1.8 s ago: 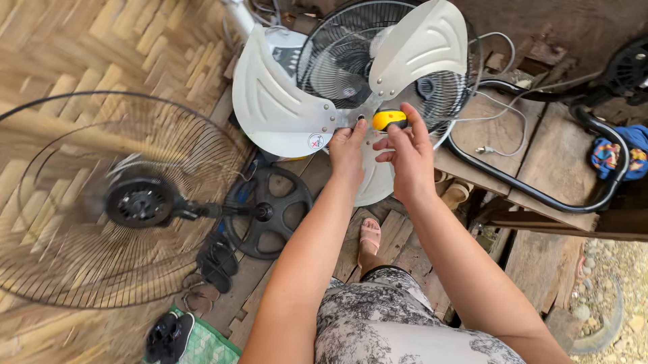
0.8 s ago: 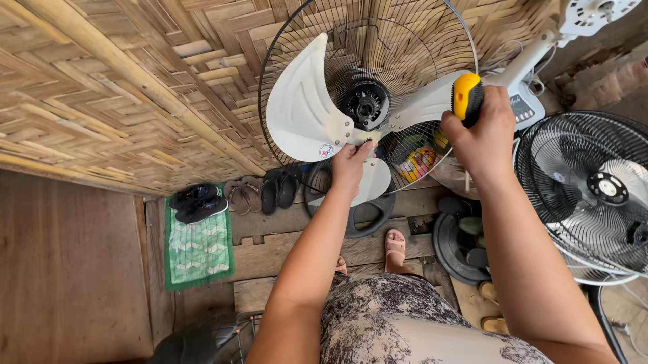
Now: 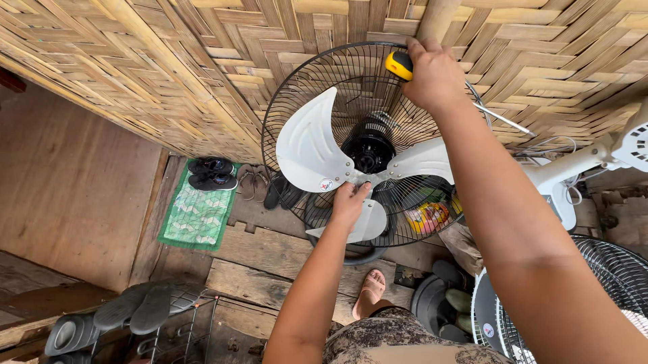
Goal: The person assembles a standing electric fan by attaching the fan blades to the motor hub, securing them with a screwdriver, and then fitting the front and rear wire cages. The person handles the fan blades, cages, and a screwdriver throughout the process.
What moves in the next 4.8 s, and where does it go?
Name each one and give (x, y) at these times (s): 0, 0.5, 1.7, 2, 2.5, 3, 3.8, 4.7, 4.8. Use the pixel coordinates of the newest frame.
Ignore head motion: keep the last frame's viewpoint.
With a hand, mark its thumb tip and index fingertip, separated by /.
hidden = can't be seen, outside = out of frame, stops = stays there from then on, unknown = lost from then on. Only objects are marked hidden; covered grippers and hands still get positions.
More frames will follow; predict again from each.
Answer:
three-blade metal fan propeller: (367, 180) (360, 197) (356, 205) (354, 196) (357, 201) (354, 202) (349, 212) (354, 200) (354, 200)
yellow and black screwdriver: (420, 76) (411, 131) (406, 169) (412, 132) (389, 208) (390, 218) (411, 187) (378, 203) (378, 202)
black standing fan with rear cage: (371, 148) (365, 159) (368, 161) (371, 154) (377, 159) stops
left hand: (370, 185)/(366, 193) (364, 201)/(366, 198) (358, 210)/(360, 203) (355, 203)/(356, 198) (358, 207)/(358, 201) (357, 208)/(356, 197) (348, 216)/(350, 207) (352, 210)/(356, 200) (351, 209)/(355, 197)
right hand: (408, 88)/(411, 38) (405, 139)/(400, 89) (405, 181)/(400, 130) (406, 148)/(401, 105) (381, 223)/(389, 192) (380, 234)/(395, 215) (400, 204)/(408, 180) (366, 195)/(374, 189) (367, 194)/(375, 188)

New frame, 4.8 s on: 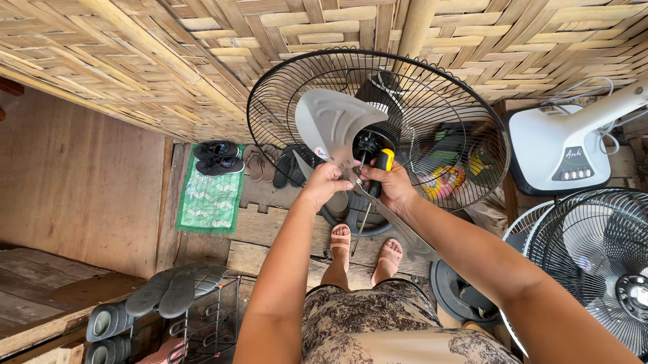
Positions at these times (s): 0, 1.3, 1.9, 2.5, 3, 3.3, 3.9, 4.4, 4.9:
yellow and black screwdriver: (378, 178) (382, 175) (408, 158) (428, 99) (432, 101) (431, 102) (429, 103) (438, 98) (498, 123)
black standing fan with rear cage: (377, 129) (377, 129) (377, 129) (366, 129) (364, 125) (361, 123) (362, 122) (363, 133) (363, 133)
left hand: (350, 188)/(354, 175) (353, 186)/(356, 177) (353, 184)/(355, 172) (360, 180)/(356, 173) stops
right hand: (365, 171)/(373, 164) (367, 170)/(376, 163) (396, 177)/(399, 160) (424, 110)/(431, 48) (428, 111)/(427, 62) (426, 113)/(427, 65) (427, 113)/(427, 70) (426, 105)/(442, 47) (442, 148)/(507, 86)

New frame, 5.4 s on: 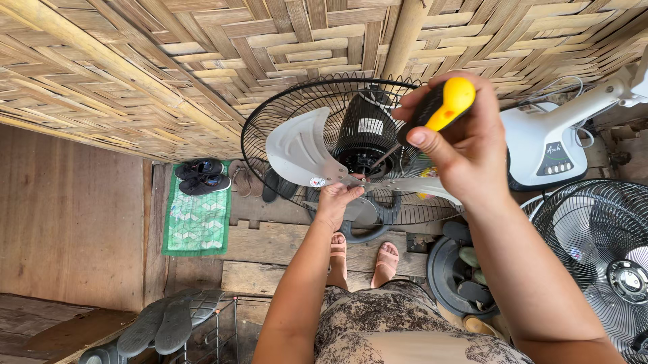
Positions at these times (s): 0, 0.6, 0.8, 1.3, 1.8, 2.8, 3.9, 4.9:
yellow and black screwdriver: (430, 116) (401, 110) (403, 108) (401, 111) (409, 112) (417, 119) (410, 114) (409, 113)
right hand: (405, 129)/(437, 88) (384, 122)/(403, 81) (384, 119)/(405, 79) (384, 125)/(402, 85) (391, 125)/(410, 86) (402, 131)/(429, 75) (411, 105)/(439, 78) (415, 108)/(436, 68)

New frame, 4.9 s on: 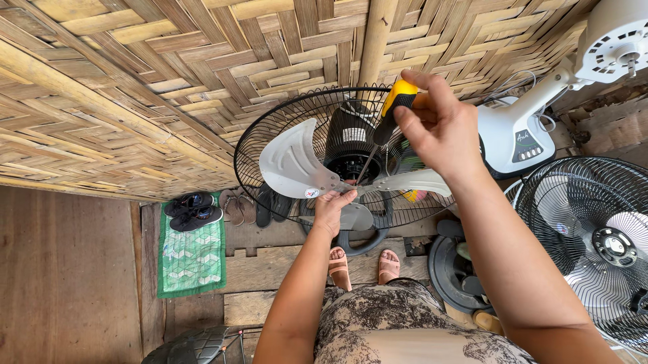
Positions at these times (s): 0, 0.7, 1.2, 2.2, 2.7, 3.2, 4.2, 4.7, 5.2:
left hand: (355, 193)/(353, 185) (357, 197)/(352, 179) (355, 197)/(350, 185) (364, 200)/(356, 196) (368, 199)/(356, 199) (367, 200)/(347, 205) (367, 203)/(360, 199) (369, 200)/(352, 202) (369, 200)/(349, 205)
right hand: (394, 112)/(408, 76) (397, 122)/(401, 83) (391, 107)/(411, 82) (373, 132)/(384, 84) (370, 126)/(391, 83) (371, 126)/(393, 80) (378, 118)/(386, 81) (374, 99)/(392, 85) (361, 96)/(382, 80)

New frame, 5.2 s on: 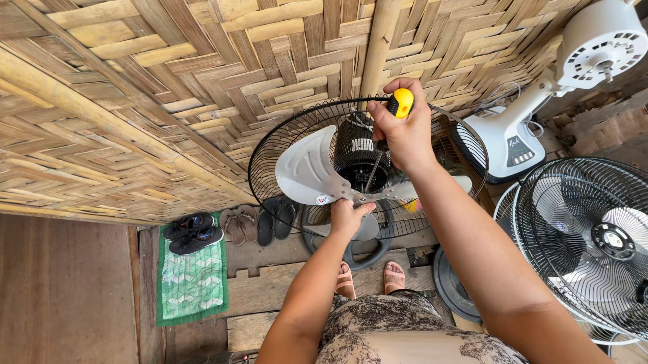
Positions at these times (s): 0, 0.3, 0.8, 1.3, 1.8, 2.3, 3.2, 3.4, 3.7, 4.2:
three-blade metal fan propeller: (363, 197) (363, 197) (363, 194) (360, 190) (362, 193) (357, 192) (314, 214) stops
yellow and black screwdriver: (392, 119) (394, 123) (443, 88) (449, 171) (472, 187) (490, 204) (554, 264) (582, 306) outside outside
left hand: (375, 207)/(357, 213) (375, 208)/(356, 215) (373, 207)/(361, 207) (362, 196)/(350, 201) (363, 195)/(354, 197) (356, 196)/(354, 205) (442, 255)/(443, 245) (482, 288)/(486, 286) (505, 335)/(493, 340) outside
right hand: (370, 105)/(388, 90) (371, 116)/(388, 83) (424, 67)/(446, 49) (424, 154)/(439, 139) (456, 163)/(473, 154) (476, 183)/(492, 177) (535, 246)/(547, 245) (564, 289)/(575, 289) (567, 363)/(577, 363) outside

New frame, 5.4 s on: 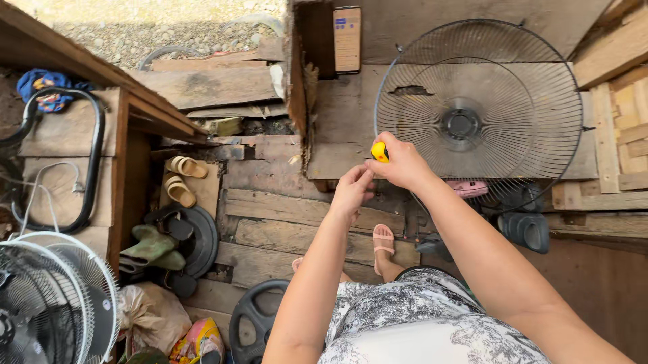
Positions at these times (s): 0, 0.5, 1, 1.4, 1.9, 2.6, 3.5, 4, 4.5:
yellow and black screwdriver: (379, 154) (411, 192) (410, 204) (399, 162) (261, 239) outside outside outside hidden
large black front wire cage: (466, 121) (423, 131) (401, 135) (332, 99) (87, 255) outside outside outside outside
left hand: (369, 172)/(372, 169) (370, 192)/(363, 191) (359, 216)/(350, 194) (315, 214)/(299, 190) (225, 317)/(193, 297) outside outside outside outside
right hand: (367, 164)/(377, 147) (402, 202)/(410, 187) (407, 218)/(411, 200) (387, 168)/(396, 153) (245, 251)/(243, 235) outside outside (9, 343)/outside (34, 291)/(23, 308)

